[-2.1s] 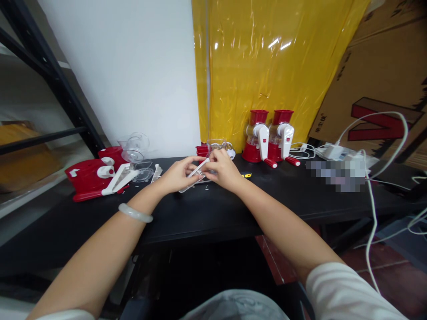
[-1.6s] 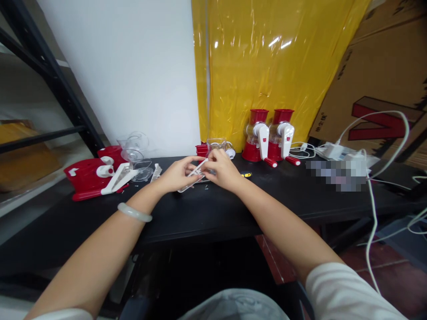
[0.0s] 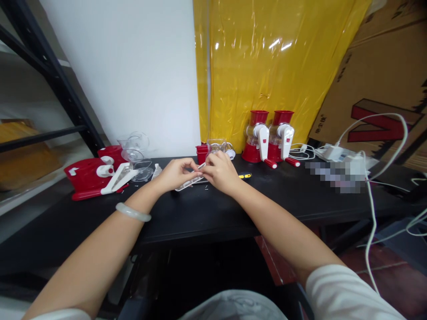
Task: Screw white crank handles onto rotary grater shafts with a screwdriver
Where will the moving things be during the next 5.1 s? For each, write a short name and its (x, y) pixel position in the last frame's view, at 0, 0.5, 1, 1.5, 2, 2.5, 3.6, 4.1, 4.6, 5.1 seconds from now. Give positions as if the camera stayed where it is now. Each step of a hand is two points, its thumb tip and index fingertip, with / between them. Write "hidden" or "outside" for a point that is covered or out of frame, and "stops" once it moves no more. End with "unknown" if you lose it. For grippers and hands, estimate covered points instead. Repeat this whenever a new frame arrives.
left hand: (203, 175)/(196, 174) (198, 180)/(197, 166) (197, 179)/(197, 169) (197, 175)/(201, 167) (198, 172)/(201, 168) (196, 173)/(200, 167) (196, 178)/(197, 169) (193, 178)/(194, 174) (192, 180)/(195, 177) (193, 175)/(194, 171)
right hand: (199, 174)/(201, 173) (200, 175)/(201, 175) (198, 181)/(199, 180) (198, 186)/(197, 183) (198, 186)/(198, 183) (198, 186)/(198, 183) (208, 168)/(210, 168) (211, 188)/(212, 189) (211, 171)/(208, 171) (206, 155)/(198, 163)

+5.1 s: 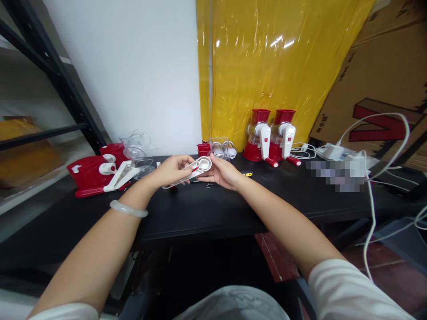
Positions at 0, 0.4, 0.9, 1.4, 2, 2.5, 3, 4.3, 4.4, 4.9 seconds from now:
white crank handle with red grip: (191, 172) (197, 172) (200, 174) (200, 172) (198, 170) (193, 166) (191, 164) (167, 170) (166, 171) (162, 177)
small red locking clip: (195, 169) (200, 169) hidden hidden hidden (212, 164) (215, 187) (215, 188) stops
left hand: (195, 173)/(196, 169) (198, 175)/(200, 169) (204, 175)/(204, 169) (204, 166)/(204, 166) (205, 170)/(201, 165) (199, 166)/(195, 161) (197, 162)/(193, 160) (171, 165)/(165, 165) (171, 167)/(164, 168) (170, 172)/(162, 173)
right hand: (207, 153)/(200, 162) (200, 172)/(199, 173) (201, 172)/(206, 174) (203, 167)/(205, 170) (203, 165)/(205, 167) (207, 160)/(215, 165) (213, 181)/(219, 183) (216, 185)/(221, 190) stops

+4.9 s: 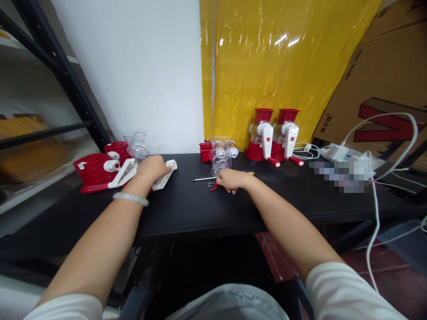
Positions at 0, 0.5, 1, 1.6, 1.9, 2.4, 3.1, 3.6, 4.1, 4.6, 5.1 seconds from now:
clear plastic grater housing: (220, 158) (220, 158) (220, 158) (221, 157) (221, 156) (218, 153) (199, 155) (177, 144) (180, 145) (179, 143) (166, 142)
black and yellow screwdriver: (211, 179) (211, 179) (211, 179) (211, 179) (211, 179) (211, 179) (211, 179) (211, 179) (225, 172) (231, 137) (232, 137)
left hand: (172, 170)/(164, 170) (173, 172)/(162, 170) (175, 164)/(162, 155) (202, 167)/(196, 149) (203, 170)/(199, 152) (202, 169)/(198, 152) (200, 171)/(195, 145) (182, 142)/(184, 148) (164, 139)/(194, 152) (166, 138)/(185, 144) (178, 144)/(175, 147)
right hand: (218, 183)/(223, 190) (210, 193)/(220, 189) (208, 164)/(214, 172) (211, 167)/(232, 146) (212, 165)/(229, 149) (215, 167)/(226, 147) (203, 177)/(204, 143) (229, 175)/(230, 167) (236, 177)/(239, 173) (246, 150)/(253, 150) (250, 151)/(255, 149)

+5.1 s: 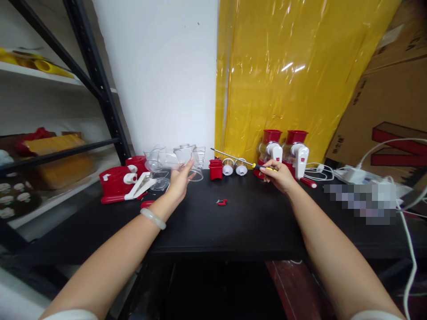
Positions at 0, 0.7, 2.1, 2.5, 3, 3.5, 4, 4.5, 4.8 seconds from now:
left hand: (193, 161)/(189, 164) (194, 161)/(183, 160) (198, 167)/(188, 157) (198, 167)/(189, 156) (195, 164)/(187, 158) (200, 170)/(191, 158) stops
right hand: (260, 170)/(265, 169) (258, 174)/(262, 173) (258, 175)/(262, 173) (259, 172)/(262, 174) (260, 168)/(264, 169) (260, 170)/(264, 168) (274, 158)/(269, 161) (267, 159)/(271, 168) (269, 161)/(272, 162)

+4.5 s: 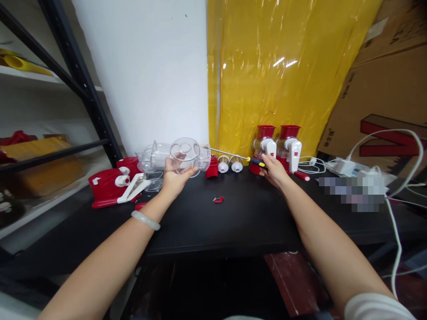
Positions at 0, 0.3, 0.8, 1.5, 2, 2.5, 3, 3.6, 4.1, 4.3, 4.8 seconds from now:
right hand: (261, 154)/(265, 164) (263, 157)/(266, 157) (264, 153)/(265, 165) (262, 154)/(262, 168) (260, 162)/(263, 157) (260, 154)/(259, 163) (269, 153)/(266, 155) (267, 160)/(267, 155) (261, 156)/(267, 158) (266, 160)/(270, 153) (263, 154)/(264, 158)

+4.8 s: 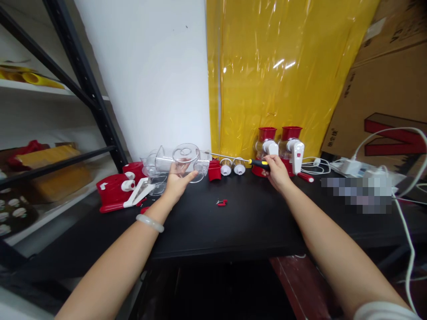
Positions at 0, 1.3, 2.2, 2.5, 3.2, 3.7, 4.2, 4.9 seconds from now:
black and yellow screwdriver: (241, 160) (242, 162) (239, 162) (246, 162) (245, 164) (245, 165) (242, 165) (240, 169)
right hand: (265, 156)/(266, 160) (279, 150)/(267, 162) (265, 154)/(262, 164) (270, 157)/(275, 163) (270, 160)/(275, 165) (268, 160)/(274, 165) (266, 161)/(271, 166) (259, 165)/(262, 169)

